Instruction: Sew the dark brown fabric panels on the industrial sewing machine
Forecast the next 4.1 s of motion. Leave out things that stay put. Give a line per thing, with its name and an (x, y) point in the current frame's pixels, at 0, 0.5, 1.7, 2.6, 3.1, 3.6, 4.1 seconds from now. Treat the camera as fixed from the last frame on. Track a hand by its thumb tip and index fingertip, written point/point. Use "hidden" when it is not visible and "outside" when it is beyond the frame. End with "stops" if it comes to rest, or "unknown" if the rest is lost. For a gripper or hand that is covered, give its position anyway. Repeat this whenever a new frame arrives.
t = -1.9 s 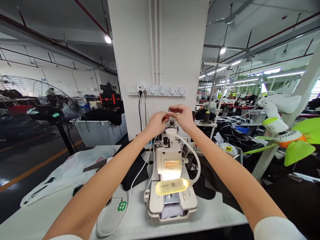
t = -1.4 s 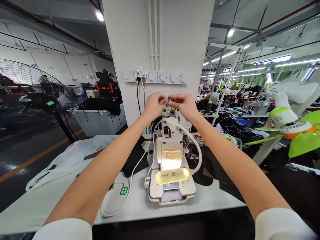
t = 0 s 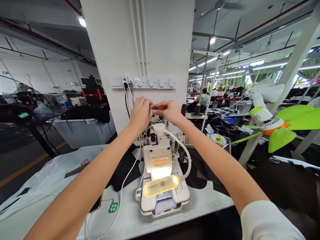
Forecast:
thin dark sewing thread: (152, 108) (157, 108) (159, 105) (157, 107) (153, 115) (153, 118) (153, 118)
left hand: (150, 105)/(153, 108) (157, 110)/(157, 113) (160, 109)/(162, 109) (157, 111)/(160, 112) (150, 116)/(154, 117) (146, 120)/(154, 118) (145, 122)/(154, 118)
right hand: (152, 112)/(153, 107) (156, 106)/(159, 103) (158, 102)/(161, 99) (157, 105)/(156, 103) (158, 119)/(153, 121) stops

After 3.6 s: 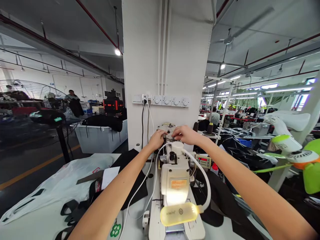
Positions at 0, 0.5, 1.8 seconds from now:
left hand: (161, 136)/(168, 135) (161, 138)/(169, 135) (153, 138)/(159, 134)

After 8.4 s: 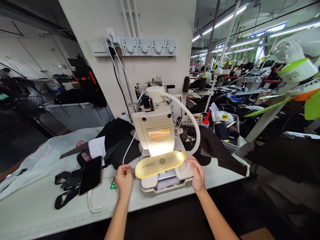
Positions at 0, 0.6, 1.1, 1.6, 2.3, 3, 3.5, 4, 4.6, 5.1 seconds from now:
thin dark sewing thread: (130, 169) (131, 169) (130, 168) (130, 168) (130, 168) (126, 168) (128, 168) (131, 167) (131, 168) (174, 112)
right hand: (191, 163)/(185, 164) (192, 164)/(185, 164) (192, 164)/(185, 163) (192, 164)/(185, 163) (192, 164)/(185, 163) (195, 159)/(191, 154) (184, 118)/(175, 111) (178, 107)/(173, 112) (183, 120)/(179, 128) (181, 110)/(182, 117)

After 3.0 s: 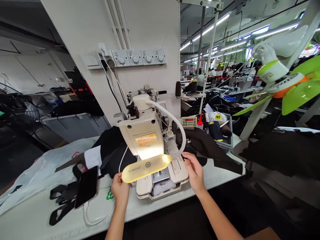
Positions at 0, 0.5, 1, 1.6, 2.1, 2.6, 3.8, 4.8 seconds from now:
thin dark sewing thread: (122, 176) (124, 175) (127, 175) (127, 175) (163, 117) (172, 119) (190, 169) (192, 120)
left hand: (126, 176)/(126, 174) (125, 177)/(126, 175) (125, 176)/(126, 174) (125, 176)/(126, 174) (125, 176)/(126, 174) (126, 175)/(126, 174) (125, 176)/(126, 174) (165, 116)/(168, 117)
right hand: (187, 161)/(184, 157) (166, 122)/(159, 117) (161, 113)/(158, 117) (165, 125)/(164, 132) (163, 115)/(163, 122) (164, 120)/(169, 128) (198, 229)/outside (281, 134)/(269, 84)

